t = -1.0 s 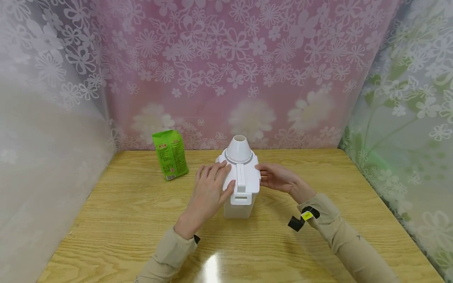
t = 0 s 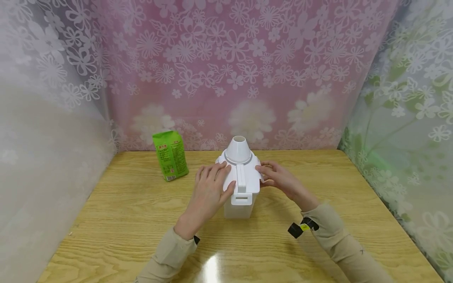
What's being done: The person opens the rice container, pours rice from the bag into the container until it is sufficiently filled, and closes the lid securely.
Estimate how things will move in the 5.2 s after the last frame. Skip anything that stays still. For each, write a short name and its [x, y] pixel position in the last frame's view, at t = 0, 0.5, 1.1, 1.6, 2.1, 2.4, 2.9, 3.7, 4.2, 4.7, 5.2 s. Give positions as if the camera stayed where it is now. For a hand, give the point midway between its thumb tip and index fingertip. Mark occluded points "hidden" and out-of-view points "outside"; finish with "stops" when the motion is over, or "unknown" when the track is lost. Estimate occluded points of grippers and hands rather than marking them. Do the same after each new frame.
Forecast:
white container lid with cup: [240, 167] [240, 167] [239, 167] [239, 167] [239, 167] [239, 167] [239, 167] [254, 154] [283, 155] [292, 166] [290, 168]
left hand: [238, 175] [237, 173] [232, 173] [232, 173] [232, 173] [232, 172] [233, 172] [228, 167] [232, 172] stops
right hand: [262, 166] [264, 163] [254, 164] [247, 175] [247, 177] [247, 178] [248, 177] [270, 166] [299, 168] [308, 176] [304, 176]

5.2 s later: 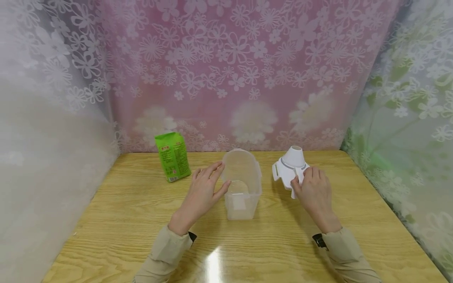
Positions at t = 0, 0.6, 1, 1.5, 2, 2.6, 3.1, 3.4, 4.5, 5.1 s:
white container lid with cup: [291, 169] [287, 168] [287, 170] [285, 174] [283, 177] [290, 175] stops
right hand: [306, 177] [303, 178] [302, 179] [299, 183] [298, 190] [296, 184] [272, 172] [259, 177] [254, 176] [254, 178]

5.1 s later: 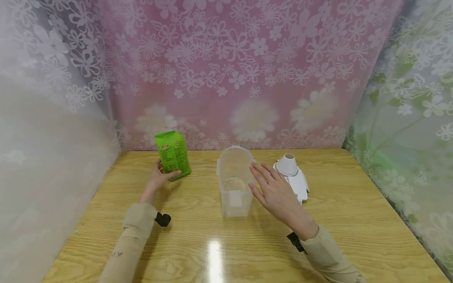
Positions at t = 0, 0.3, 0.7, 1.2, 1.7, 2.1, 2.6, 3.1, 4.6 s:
green rice bag: [173, 155] [173, 155] [174, 154] [172, 148] [173, 143] [176, 142] [192, 146] [203, 155] [206, 172]
left hand: [176, 164] [184, 165] [184, 165] [183, 158] [186, 154] [189, 154] [195, 155] [200, 161] [203, 166]

